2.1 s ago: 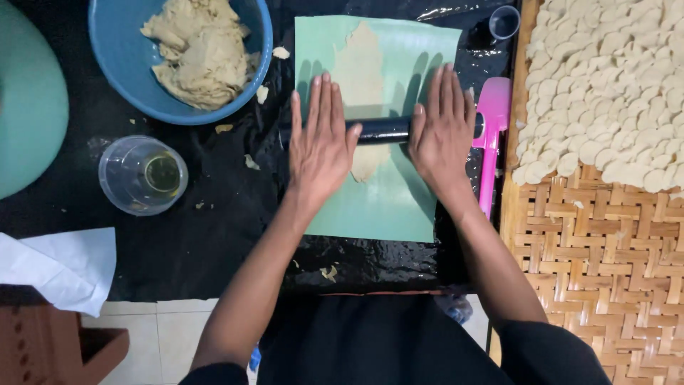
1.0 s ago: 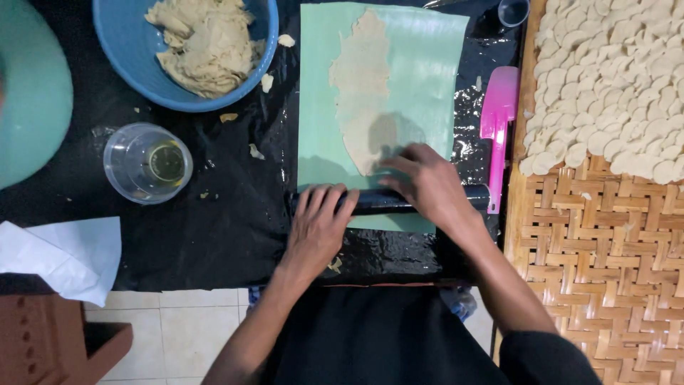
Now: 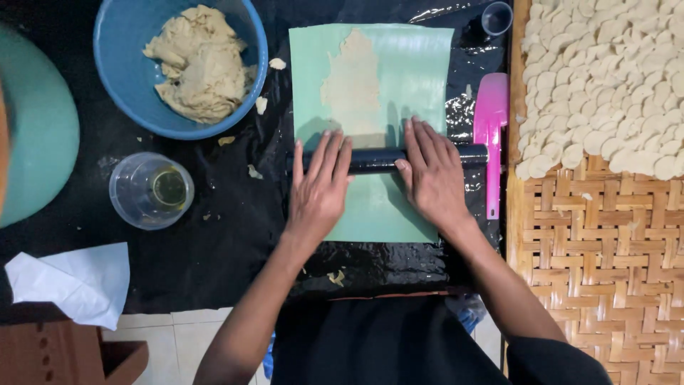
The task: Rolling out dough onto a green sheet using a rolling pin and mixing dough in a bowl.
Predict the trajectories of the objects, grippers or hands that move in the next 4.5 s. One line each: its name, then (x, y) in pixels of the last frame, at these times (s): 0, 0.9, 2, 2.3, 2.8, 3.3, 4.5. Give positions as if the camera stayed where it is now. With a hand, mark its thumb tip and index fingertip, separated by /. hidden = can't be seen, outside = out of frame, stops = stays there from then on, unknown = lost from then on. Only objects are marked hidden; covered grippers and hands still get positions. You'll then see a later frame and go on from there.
black rolling pin: (389, 159) (389, 129) (394, 159) (391, 112) (392, 201) (378, 201) (212, 160)
pink spatula: (493, 139) (493, 139) (493, 139) (493, 139) (493, 139) (493, 139) (515, 120)
green sheet: (370, 133) (370, 133) (370, 133) (370, 133) (370, 133) (382, 148) (399, 145)
left hand: (353, 178)/(351, 142) (355, 124)/(331, 84) (372, 146)/(343, 100) (365, 51)/(321, 2) (362, 220)/(342, 179) (353, 210)/(342, 187) (275, 179)/(241, 161)
right hand: (399, 160)/(411, 122) (414, 103)/(436, 62) (411, 124)/(429, 86) (420, 24)/outside (408, 205)/(438, 170) (403, 254)/(395, 217) (494, 165)/(520, 155)

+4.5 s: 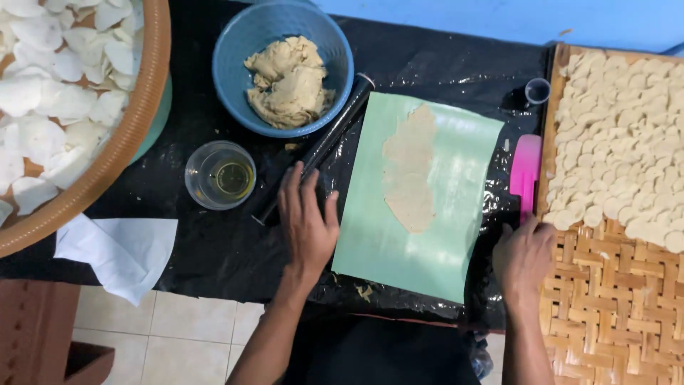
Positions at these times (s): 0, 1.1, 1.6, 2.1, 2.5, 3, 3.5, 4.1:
black rolling pin: (314, 151) (335, 164) stops
pink spatula: (526, 190) (316, 124) (246, 79) (268, 48) (292, 50) (280, 44) (268, 56) (267, 116)
blue plastic bowl: (283, 70) (283, 70) (299, 71) (299, 77) (293, 78) (287, 80) (287, 85) (285, 87)
large lump of dough: (287, 82) (287, 82) (309, 87) (308, 95) (288, 94) (300, 105) (298, 105) (294, 91)
left hand: (333, 192)/(312, 169) (310, 135)/(308, 129) (277, 71)/(275, 76) (296, 55)/(293, 55) (327, 66)/(325, 65) (308, 69)/(312, 63) (298, 73)/(301, 66) (309, 103)/(287, 99)
right hand: (506, 227)/(529, 221) (368, 159)/(372, 148) (334, 118)/(343, 117) (335, 125)/(344, 121) (331, 127)/(340, 125) (325, 130)/(336, 125) stops

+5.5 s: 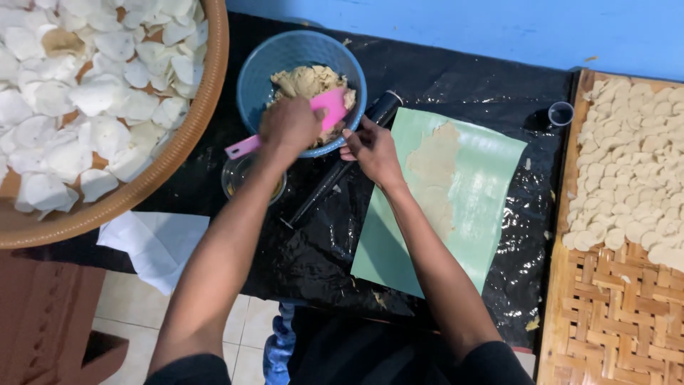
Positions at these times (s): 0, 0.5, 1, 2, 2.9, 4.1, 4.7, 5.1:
black rolling pin: (341, 163) (341, 163) (341, 163) (340, 171) (339, 178) (348, 208) (353, 211) (374, 189)
pink spatula: (291, 125) (297, 111) (292, 118) (289, 112) stops
large lump of dough: (311, 98) (314, 100) (315, 101) (315, 113) stops
small piece of dough: hidden hidden hidden (469, 161) (402, 192) (411, 204) (406, 200) (413, 195)
left hand: (324, 112)/(307, 118) (321, 103)/(317, 104) (321, 108)/(311, 109) (358, 212)/(344, 184) (334, 211)/(318, 180) (362, 243)/(352, 230) (363, 247)/(355, 234) (369, 233)/(355, 222)
right hand: (346, 131)/(350, 114) (346, 133)/(347, 120) (364, 101)/(358, 78) (469, 166)/(469, 154) (423, 175)/(416, 161) (411, 220)/(411, 206) (405, 220)/(406, 190) (429, 202)/(433, 182)

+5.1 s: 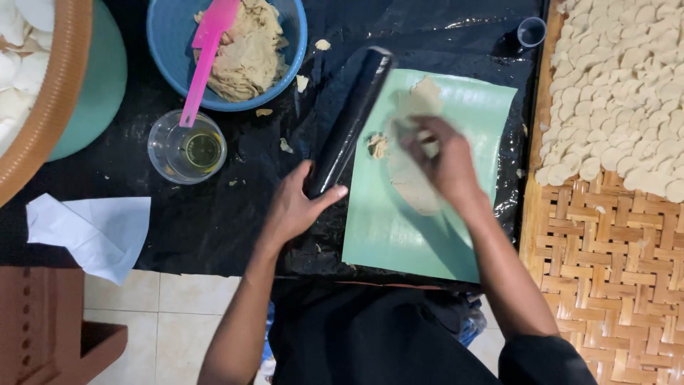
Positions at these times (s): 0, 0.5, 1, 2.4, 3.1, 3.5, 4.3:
black rolling pin: (344, 134) (378, 134) (377, 148) (401, 114) (398, 151) (403, 118) (421, 82)
left hand: (342, 189)/(326, 176) (354, 152)/(360, 117) (372, 142)/(356, 107) (357, 129)/(361, 94) (374, 158)/(362, 117) (386, 74)/(367, 32) (369, 115)/(361, 83)
right hand: (407, 143)/(410, 120) (462, 98)/(467, 80) (417, 117)/(431, 82) (444, 65)/(447, 73) (426, 143)/(440, 110) (440, 65)/(461, 40) (383, 157)/(384, 150)

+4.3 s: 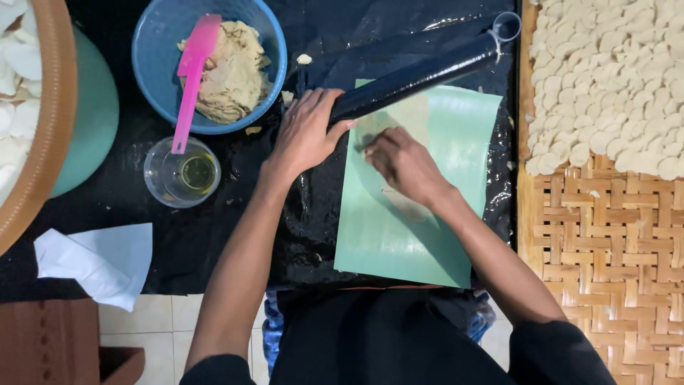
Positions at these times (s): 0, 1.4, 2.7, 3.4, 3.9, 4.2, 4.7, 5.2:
black rolling pin: (399, 87) (391, 117) (397, 146) (396, 143) (400, 106) (401, 103) (400, 151) (402, 169)
left hand: (350, 125)/(339, 94) (364, 77)/(337, 36) (369, 148)/(352, 110) (367, 132)/(346, 96) (366, 44)/(347, 10) (350, 121)/(351, 87) (358, 166)/(359, 136) (361, 206)/(355, 161)
right hand: (369, 165)/(369, 158) (423, 62)/(443, 32) (413, 115)/(428, 78) (414, 108)/(434, 73) (446, 17)/(449, 14) (466, 13)/(460, 16) (430, 112)/(450, 80) (427, 178)/(451, 141)

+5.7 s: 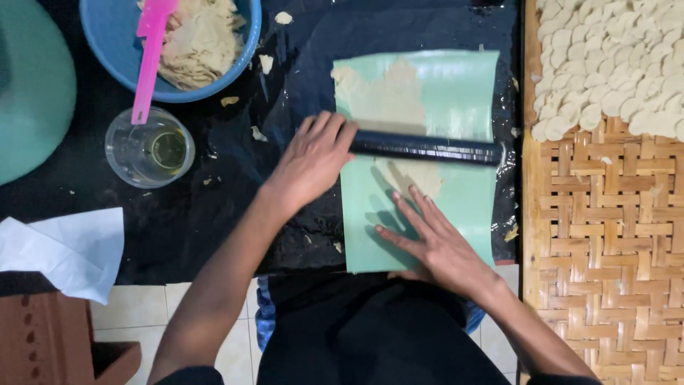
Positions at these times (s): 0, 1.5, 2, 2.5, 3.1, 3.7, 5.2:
black rolling pin: (401, 145) (386, 163) (390, 87) (391, 122) (385, 111) (385, 134) (391, 162)
green sheet: (417, 160) (405, 157) (413, 128) (408, 132) stops
left hand: (350, 159)/(354, 126) (345, 180)/(337, 144) (336, 125)/(330, 86) (354, 148)/(339, 103) (346, 99)/(321, 61) (324, 146)/(330, 116) (349, 184)/(335, 140)
right hand: (395, 281)/(376, 229) (418, 166)/(439, 124) (375, 257)/(364, 223) (403, 124)/(408, 81) (400, 93)/(420, 49) (408, 164)/(420, 120) (427, 174)/(456, 136)

